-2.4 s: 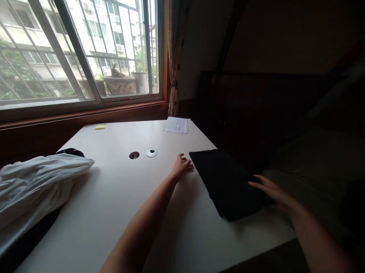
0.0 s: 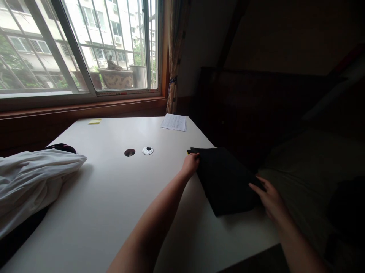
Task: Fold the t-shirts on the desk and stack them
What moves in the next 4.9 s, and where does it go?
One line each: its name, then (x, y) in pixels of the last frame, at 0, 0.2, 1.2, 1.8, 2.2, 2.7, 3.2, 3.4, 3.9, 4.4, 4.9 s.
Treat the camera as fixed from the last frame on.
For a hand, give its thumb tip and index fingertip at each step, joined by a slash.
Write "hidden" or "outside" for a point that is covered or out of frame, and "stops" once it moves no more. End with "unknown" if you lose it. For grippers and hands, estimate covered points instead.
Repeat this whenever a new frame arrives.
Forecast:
left hand: (198, 160)/(201, 154) (196, 161)/(196, 152) (220, 213)/(232, 209) (219, 238)/(224, 212) (217, 236)/(222, 212) (213, 226)/(216, 222) (213, 227)/(217, 223) (213, 228)/(217, 222) (210, 214)/(216, 200) (207, 211)/(210, 197) (209, 220)/(213, 214)
right hand: (249, 182)/(253, 177) (248, 179)/(251, 174) (249, 187)/(252, 178) (221, 180)/(217, 169) (233, 169)/(233, 160) (194, 158)/(195, 150) (212, 172)/(209, 161) (228, 181)/(225, 170) (232, 175)/(231, 166) (213, 169)/(212, 159) (180, 160)/(177, 153)

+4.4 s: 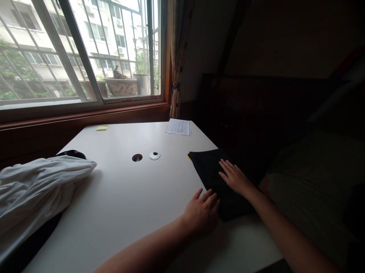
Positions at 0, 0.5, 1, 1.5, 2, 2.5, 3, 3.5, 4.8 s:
white t-shirt: (38, 192) (38, 192) (38, 192) (38, 192) (38, 192) (38, 192) (38, 192) outside (148, 208)
left hand: (220, 216)/(221, 201) (222, 225)/(226, 219) (223, 227)/(225, 220) (221, 219)/(216, 217) (219, 221)/(214, 219) (210, 210)/(212, 209) (189, 205)/(196, 202) (52, 184)/(49, 171) (124, 198)/(130, 181)
right hand: (221, 173)/(219, 162) (187, 165)/(184, 157) (212, 156)/(211, 151) (208, 155)/(207, 150) (202, 183)/(198, 172) (247, 192)/(244, 185) (204, 193)/(198, 181) (203, 198)/(197, 186) (178, 205)/(177, 180)

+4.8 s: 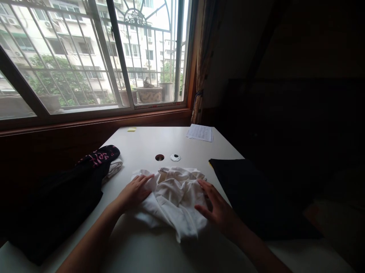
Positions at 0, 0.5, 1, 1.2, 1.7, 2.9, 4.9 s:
white t-shirt: (173, 199) (165, 190) (166, 194) (166, 200) (166, 204) (145, 194) (149, 190)
left hand: (149, 190)/(154, 177) (123, 174)/(125, 174) (133, 190)/(138, 194) (137, 195)/(142, 210) (152, 195)/(155, 187) (105, 167)/(102, 164) (81, 168)/(72, 160)
right hand: (198, 205)/(197, 182) (205, 188)/(207, 185) (203, 198)/(205, 202) (206, 198)/(207, 203) (197, 195)/(193, 183) (195, 199)/(189, 198) (210, 158)/(210, 152)

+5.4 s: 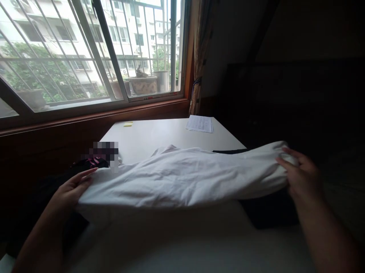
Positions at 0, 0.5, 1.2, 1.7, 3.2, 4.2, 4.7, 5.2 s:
white t-shirt: (180, 180) (181, 201) (207, 188) (215, 185) (183, 190) (146, 194) (135, 210) (183, 214)
left hand: (98, 180)/(96, 171) (82, 210)/(89, 197) (143, 151)/(135, 131) (168, 188)/(169, 179) (143, 195)/(144, 182) unknown
right hand: (276, 157)/(287, 147) (278, 174)/(280, 164) (160, 186)/(157, 188) (191, 153)/(184, 155) (204, 157)/(207, 153) (193, 155)/(194, 132) (175, 189)/(171, 179) (229, 177)/(224, 169)

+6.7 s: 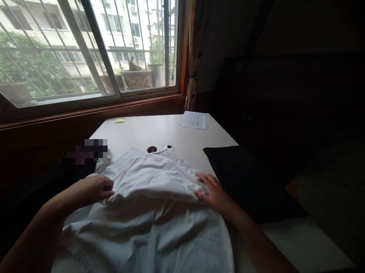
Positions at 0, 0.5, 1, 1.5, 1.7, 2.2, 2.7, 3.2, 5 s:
white t-shirt: (154, 212) (154, 212) (154, 213) (152, 218) (152, 219) (143, 222) (144, 219) (141, 207) (144, 207)
left hand: (114, 192)/(103, 195) (123, 175)/(120, 171) (125, 180)/(124, 181) (127, 222)/(135, 223) (112, 224)/(121, 219) (117, 247)/(124, 205) (130, 229)/(122, 195) (131, 198)/(137, 170) (91, 214)/(95, 212)
right hand: (197, 192)/(195, 175) (201, 199)/(201, 200) (190, 180)/(187, 176) (157, 180)/(150, 174) (163, 178)/(164, 180) (156, 259)/(161, 255) (160, 197)/(159, 193) (163, 244)/(150, 232) unknown

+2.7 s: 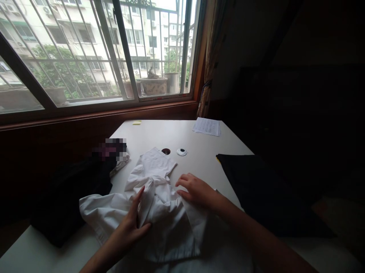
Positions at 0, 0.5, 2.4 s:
white t-shirt: (161, 212) (158, 202) (159, 203)
left hand: (148, 221)/(142, 188) (148, 193)/(155, 167) (116, 201)/(118, 200)
right hand: (176, 195)/(174, 191) (179, 237)/(166, 226) unknown

